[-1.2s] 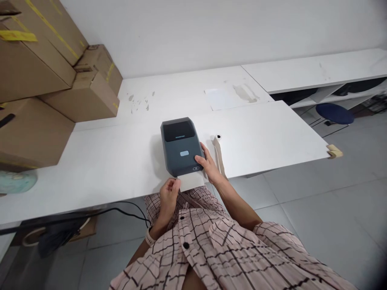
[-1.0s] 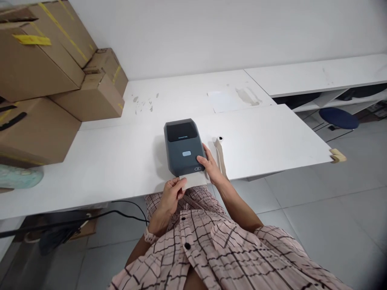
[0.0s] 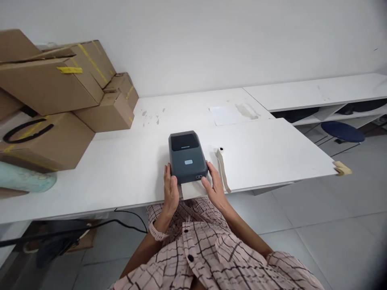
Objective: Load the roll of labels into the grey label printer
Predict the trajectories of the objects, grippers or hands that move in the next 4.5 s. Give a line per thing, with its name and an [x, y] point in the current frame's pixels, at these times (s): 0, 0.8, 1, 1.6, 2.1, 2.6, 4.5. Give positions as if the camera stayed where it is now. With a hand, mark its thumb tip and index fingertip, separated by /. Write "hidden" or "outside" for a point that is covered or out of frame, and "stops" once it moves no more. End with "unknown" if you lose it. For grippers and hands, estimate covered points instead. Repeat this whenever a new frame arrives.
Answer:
grey label printer: [187, 156] [184, 140] [185, 137] [186, 140] stops
wide roll of labels: hidden [186, 151] [185, 151] [203, 134] [212, 139] [207, 140] [207, 140]
small narrow roll of labels: [220, 151] [220, 151] [220, 151] [220, 151] [220, 151] [215, 145] [185, 155]
left hand: [173, 174]/[168, 163] [175, 157]/[171, 149] [174, 158]/[172, 150] [173, 159]/[172, 150] [173, 159]/[171, 149] [173, 159]/[172, 149] [186, 183]/[173, 167]
right hand: [202, 178]/[208, 161] [188, 123]/[189, 109] [183, 149]/[176, 135] [202, 144]/[196, 116] [213, 144]/[211, 126] [212, 150]/[205, 144] [198, 96]/[192, 86]

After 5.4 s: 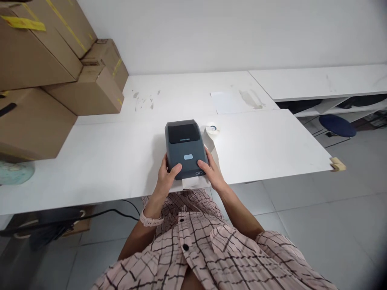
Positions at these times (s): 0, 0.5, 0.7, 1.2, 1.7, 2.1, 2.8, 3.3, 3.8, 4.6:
grey label printer: [186, 149] [187, 149] [186, 150] [185, 149] [185, 140] [183, 127] stops
wide roll of labels: [212, 130] [212, 130] [212, 130] [212, 130] [212, 130] [212, 130] [212, 130] [212, 130] [216, 126] [181, 144]
small narrow roll of labels: [184, 148] [184, 148] [184, 148] [184, 148] [184, 148] [184, 148] [218, 146] [227, 146] stops
left hand: [180, 161]/[172, 150] [189, 182]/[184, 196] [191, 182]/[183, 195] [172, 172]/[166, 160] [168, 142]/[159, 130] [177, 150]/[167, 132] [172, 151]/[166, 133] [173, 151]/[166, 132] unknown
right hand: [198, 159]/[203, 145] [199, 159]/[203, 147] [199, 161]/[204, 145] [186, 171]/[187, 155] [209, 111]/[215, 88] [186, 128]/[178, 125] [219, 151]/[208, 139] [222, 143]/[220, 126] [212, 126]/[208, 118] [184, 173]/[177, 162]

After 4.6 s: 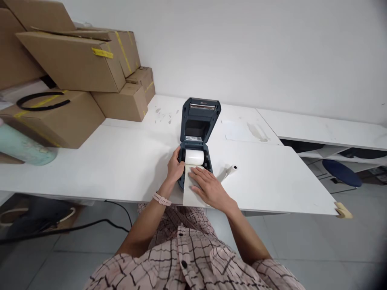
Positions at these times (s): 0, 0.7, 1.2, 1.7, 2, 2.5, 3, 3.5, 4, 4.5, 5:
grey label printer: [196, 145] [197, 144] [198, 146] [197, 162] [196, 161] [196, 163] [198, 162] [196, 160] [198, 162] [197, 144] [197, 142]
left hand: [182, 163]/[180, 146] [187, 179]/[178, 167] [187, 181]/[179, 169] [188, 169]/[180, 158] [188, 173]/[182, 162] [182, 186]/[177, 183] [194, 196]/[183, 208] [189, 185]/[176, 166] [182, 179]/[178, 162] [183, 161]/[179, 151] [181, 162]/[181, 155]
right hand: [191, 184]/[187, 172] [196, 187]/[190, 176] [231, 105]/[215, 100] [210, 170]/[216, 159] [209, 173]/[211, 164] [209, 173]/[211, 163] [209, 174]/[212, 162] [199, 177]/[197, 168] [215, 179]/[218, 163] [210, 116]/[225, 98] [192, 164]/[186, 146]

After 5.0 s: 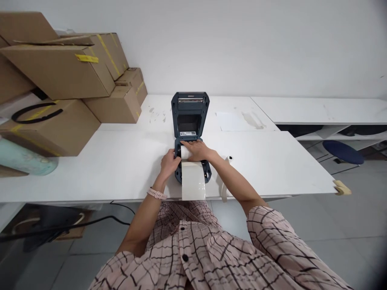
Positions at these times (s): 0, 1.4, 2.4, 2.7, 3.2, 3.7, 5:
grey label printer: [191, 137] [190, 139] [192, 138] [192, 138] [192, 137] [190, 139] [193, 156]
wide roll of labels: [189, 151] [216, 144] stops
small narrow roll of labels: [229, 160] [225, 162] [189, 158] stops
left hand: [178, 158]/[177, 151] [178, 158]/[177, 150] [182, 156]/[179, 149] [183, 156]/[180, 149] [185, 155]/[180, 149] [190, 177]/[176, 162] [184, 170]/[172, 160]
right hand: [188, 159]/[181, 142] [228, 168]/[221, 161] [191, 173]/[184, 168] [191, 174]/[184, 168] [186, 178]/[180, 177] unknown

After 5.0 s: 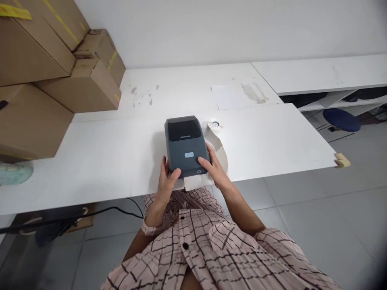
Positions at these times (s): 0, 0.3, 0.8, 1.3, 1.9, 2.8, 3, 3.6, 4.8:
grey label printer: [187, 146] [187, 146] [187, 147] [185, 147] [186, 141] [182, 126] stops
wide roll of labels: [215, 127] [215, 127] [215, 127] [215, 127] [215, 127] [215, 127] [215, 127] [215, 127] [183, 142]
small narrow roll of labels: [184, 147] [184, 147] [184, 147] [184, 147] [184, 147] [193, 149] [239, 139] [230, 143] [230, 143]
left hand: [179, 164]/[164, 152] [179, 166]/[172, 154] [192, 184]/[188, 195] [173, 176]/[175, 182] [173, 149]/[167, 140] [169, 149]/[164, 132] stops
right hand: [198, 156]/[204, 140] [198, 157]/[203, 142] [199, 157]/[204, 141] [186, 166]/[178, 155] [219, 107]/[213, 87] [196, 154]/[184, 145] [236, 145]/[230, 134] [223, 135]/[219, 117] [183, 175]/[176, 160]

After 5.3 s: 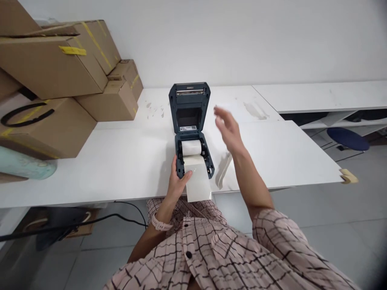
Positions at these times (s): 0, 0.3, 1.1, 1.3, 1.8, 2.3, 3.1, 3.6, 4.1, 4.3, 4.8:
grey label printer: [191, 135] [190, 135] [193, 152] [193, 153] [194, 153] [194, 152] [193, 152] [192, 135] [191, 134] [192, 134] [193, 149]
wide roll of labels: [192, 147] [192, 147] [192, 147] [192, 147] [192, 147] [192, 147] [192, 147] [192, 147] [190, 148] [190, 147] [227, 132]
left hand: [191, 168]/[176, 154] [191, 169]/[175, 155] [186, 162]/[179, 152] [187, 161]/[181, 151] [198, 187]/[194, 196] [197, 188]/[187, 197] [178, 171]/[174, 156] [180, 148]/[172, 135] [181, 156]/[176, 139] stops
right hand: [214, 119]/[210, 108] [212, 79]/[198, 76] [205, 161]/[208, 152] [205, 161]/[208, 150] [206, 161]/[209, 150] [199, 159]/[210, 138] [209, 154]/[210, 142] [220, 119]/[213, 109] [189, 155]/[180, 140] [190, 156]/[178, 138] [221, 137]/[225, 117]

